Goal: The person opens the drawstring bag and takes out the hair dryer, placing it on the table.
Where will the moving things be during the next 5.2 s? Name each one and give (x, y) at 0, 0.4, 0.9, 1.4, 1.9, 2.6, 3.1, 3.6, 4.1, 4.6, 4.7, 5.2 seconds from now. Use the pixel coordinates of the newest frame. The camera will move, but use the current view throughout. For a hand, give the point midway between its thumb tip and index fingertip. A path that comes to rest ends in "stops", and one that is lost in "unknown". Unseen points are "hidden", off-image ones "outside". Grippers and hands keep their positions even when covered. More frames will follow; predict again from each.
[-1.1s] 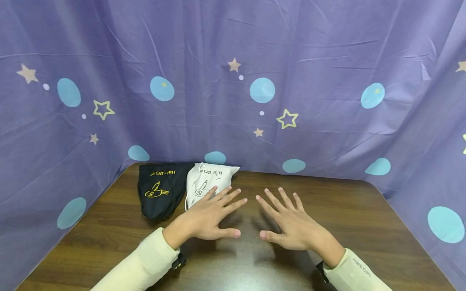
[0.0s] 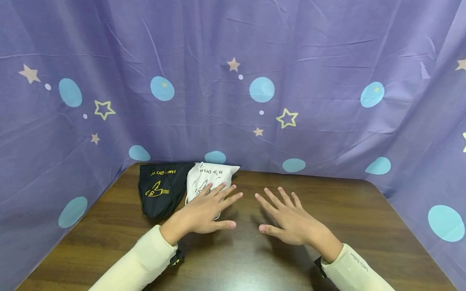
white drawstring bag: (207, 181) (207, 181) (207, 181) (207, 181) (207, 181) (207, 189) (207, 190) (210, 191) (217, 195) (226, 198) (228, 198) (239, 201)
left hand: (233, 208) (225, 200) (215, 181) (212, 168) (213, 169) (213, 169) (214, 170) (217, 170) (224, 172) (234, 175) (236, 175) (246, 176)
right hand: (252, 210) (248, 207) (236, 201) (215, 198) (200, 200) (194, 207) (196, 208) (201, 210) (210, 214) (221, 216) (223, 217) (234, 218)

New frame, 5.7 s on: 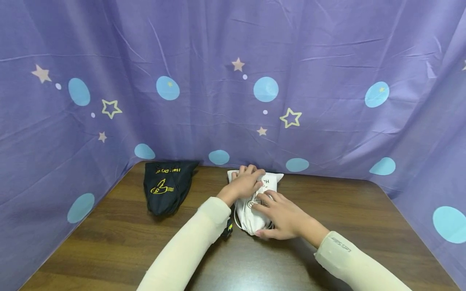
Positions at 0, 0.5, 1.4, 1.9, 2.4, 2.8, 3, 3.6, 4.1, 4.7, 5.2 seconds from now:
white drawstring bag: (253, 200) (265, 201) (284, 203) (289, 203) (290, 204) (290, 203) (290, 202) (286, 192) (288, 186) (291, 181) (294, 179)
left hand: (259, 177) (270, 178) (287, 180) (291, 183) (280, 188) (271, 194) (270, 197) (271, 205) (277, 199) (280, 186) (281, 179)
right hand: (248, 219) (261, 221) (281, 223) (286, 226) (286, 227) (287, 226) (286, 223) (286, 202) (285, 190) (287, 182) (288, 175)

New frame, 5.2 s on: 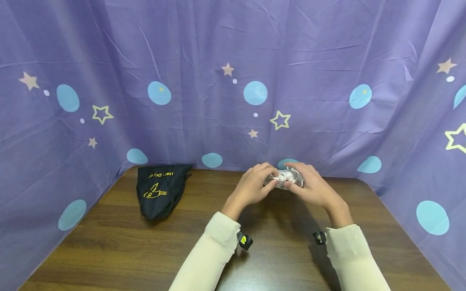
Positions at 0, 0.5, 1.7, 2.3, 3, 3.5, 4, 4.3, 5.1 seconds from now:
left hand: (272, 179) (271, 177) (274, 172) (273, 172) (273, 175) (270, 175) (268, 174) (267, 174) (264, 173)
right hand: (279, 175) (279, 174) (284, 175) (285, 173) (288, 171) (285, 173) stops

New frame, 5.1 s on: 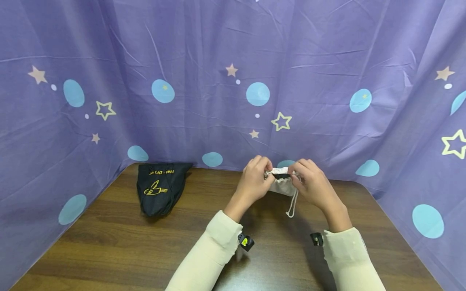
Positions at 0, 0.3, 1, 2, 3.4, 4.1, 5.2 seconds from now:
left hand: (265, 173) (262, 173) (264, 179) (262, 175) (258, 170) (254, 169) (253, 174)
right hand: (287, 175) (290, 175) (293, 175) (296, 174) (301, 175) (304, 177) (308, 179)

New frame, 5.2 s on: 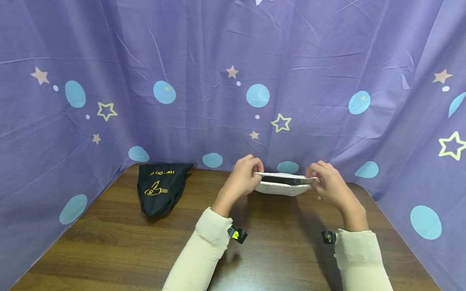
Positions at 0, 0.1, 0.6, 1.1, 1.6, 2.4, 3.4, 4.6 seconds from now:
white drawstring bag: (285, 187) (285, 187) (285, 186) (286, 187) (286, 188) (285, 189) (280, 199) (280, 199)
black hair dryer: (287, 181) (287, 180) (287, 181) (287, 181) (287, 184) (290, 197) (292, 226) (292, 226)
left hand: (253, 175) (253, 176) (253, 176) (254, 176) (254, 177) (255, 188) (259, 211) (259, 209)
right hand: (307, 180) (308, 180) (311, 180) (313, 180) (310, 180) (311, 195) (306, 218) (289, 228)

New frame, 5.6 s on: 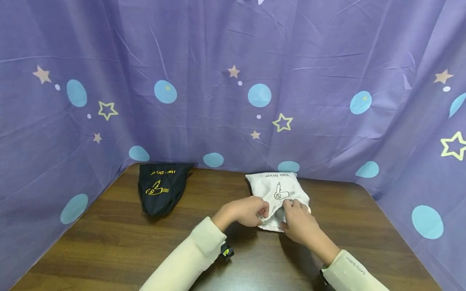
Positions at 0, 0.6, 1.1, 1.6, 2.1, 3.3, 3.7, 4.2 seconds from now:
left hand: (255, 218) (252, 196) (245, 187) (247, 182) (245, 184) (236, 183) stops
right hand: (279, 218) (282, 214) (285, 216) (286, 216) (291, 215) (298, 217) (297, 216) (300, 220)

